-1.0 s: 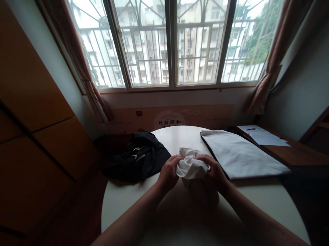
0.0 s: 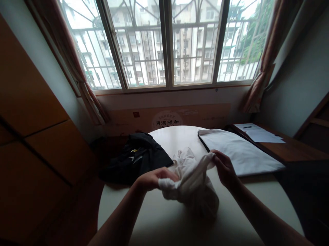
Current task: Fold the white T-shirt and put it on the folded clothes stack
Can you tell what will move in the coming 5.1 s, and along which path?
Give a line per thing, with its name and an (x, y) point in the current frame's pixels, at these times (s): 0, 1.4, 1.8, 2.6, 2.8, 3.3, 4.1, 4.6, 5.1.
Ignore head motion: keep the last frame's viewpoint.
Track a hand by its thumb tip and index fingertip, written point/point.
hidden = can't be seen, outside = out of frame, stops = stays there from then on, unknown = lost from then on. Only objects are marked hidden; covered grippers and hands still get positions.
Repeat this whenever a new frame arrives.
white T-shirt: (194, 183) (176, 168) (176, 163) (186, 187) (185, 193) (188, 198) (189, 198) (188, 199) (184, 184)
left hand: (169, 187)/(173, 188) (133, 148)/(131, 147) (140, 150)/(140, 146) (133, 152)/(136, 150) unknown
right hand: (212, 155)/(209, 161) (220, 148)/(218, 145) (194, 172)/(188, 165) unknown

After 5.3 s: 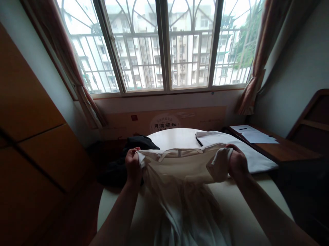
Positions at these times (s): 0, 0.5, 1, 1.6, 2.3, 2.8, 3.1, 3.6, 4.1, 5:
white T-shirt: (185, 187) (186, 190) (189, 204) (184, 192) (184, 189) (185, 191) (184, 191) (184, 188) (183, 188) (179, 196)
left hand: (139, 154)/(138, 152) (147, 160)/(149, 159) (154, 178)/(151, 176) (158, 162)/(158, 157) (158, 160)/(161, 159) (154, 157)/(157, 154) (161, 166)/(165, 162) (163, 169)/(164, 162) (159, 167)/(160, 165) (127, 157)/(128, 150)
right hand: (226, 151)/(227, 147) (221, 149)/(222, 139) (231, 160)/(234, 166) (202, 163)/(197, 151) (199, 171)/(194, 166) (198, 171)/(193, 164) (197, 170)/(192, 165) (197, 169)/(192, 165) (197, 170)/(193, 164) (197, 169)/(193, 162)

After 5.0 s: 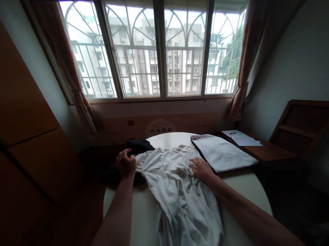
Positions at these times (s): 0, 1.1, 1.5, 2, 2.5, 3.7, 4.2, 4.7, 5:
white T-shirt: (178, 190) (179, 189) (178, 189) (178, 186) (179, 181) (174, 179) (178, 175) stops
left hand: (130, 157)/(130, 150) (128, 152)/(126, 149) (132, 156)/(127, 150) (132, 156)/(128, 151) (131, 146)/(129, 140) (160, 146)/(159, 146) (160, 134)/(159, 131) (158, 168)/(162, 170) (153, 198)/(163, 199)
right hand: (193, 166)/(189, 161) (193, 164)/(190, 159) (193, 157)/(189, 152) (188, 154)/(188, 155) (214, 138)/(213, 140) (180, 146)/(182, 147) (179, 138)/(179, 132) (198, 170)/(194, 171) (214, 223)/(201, 206)

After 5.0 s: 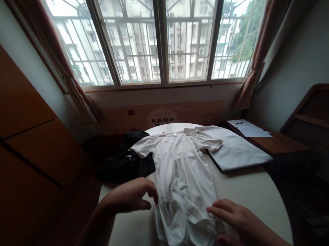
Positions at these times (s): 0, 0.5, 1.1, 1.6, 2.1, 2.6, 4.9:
white T-shirt: (181, 174) (183, 170) (184, 180) (186, 186) (184, 182) (182, 184) (187, 205)
left hand: (149, 207)/(160, 208) (155, 225)/(160, 221) (118, 214)/(119, 204) outside outside outside unknown
right hand: (220, 235)/(205, 213) (239, 234)/(243, 236) (281, 228)/(285, 230) (272, 240)/(255, 220) outside/(262, 232) (267, 214)/(255, 207) outside

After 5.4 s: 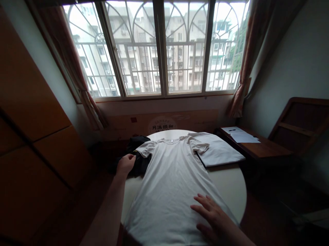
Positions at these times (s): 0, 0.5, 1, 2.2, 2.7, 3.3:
white T-shirt: (175, 183) (172, 176) (168, 169) hidden (168, 167) (171, 171)
left hand: (134, 157)/(134, 159) (138, 151)/(138, 147) (139, 148)/(140, 147) unknown
right hand: (200, 227)/(191, 210) (183, 196)/(175, 194) (143, 161)/(144, 157) (154, 175)/(147, 167) (200, 145)/(198, 139) (207, 144)/(205, 142)

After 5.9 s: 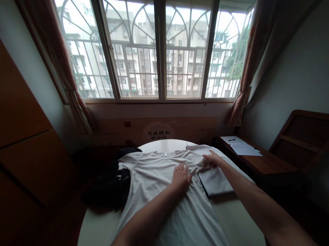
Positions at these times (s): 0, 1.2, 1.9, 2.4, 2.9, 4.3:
left hand: (191, 176)/(189, 167) outside unknown
right hand: (201, 155)/(209, 150) (201, 159)/(201, 156) (207, 158)/(205, 149) (211, 156)/(212, 156) (205, 154)/(207, 155) (204, 151)/(203, 151)

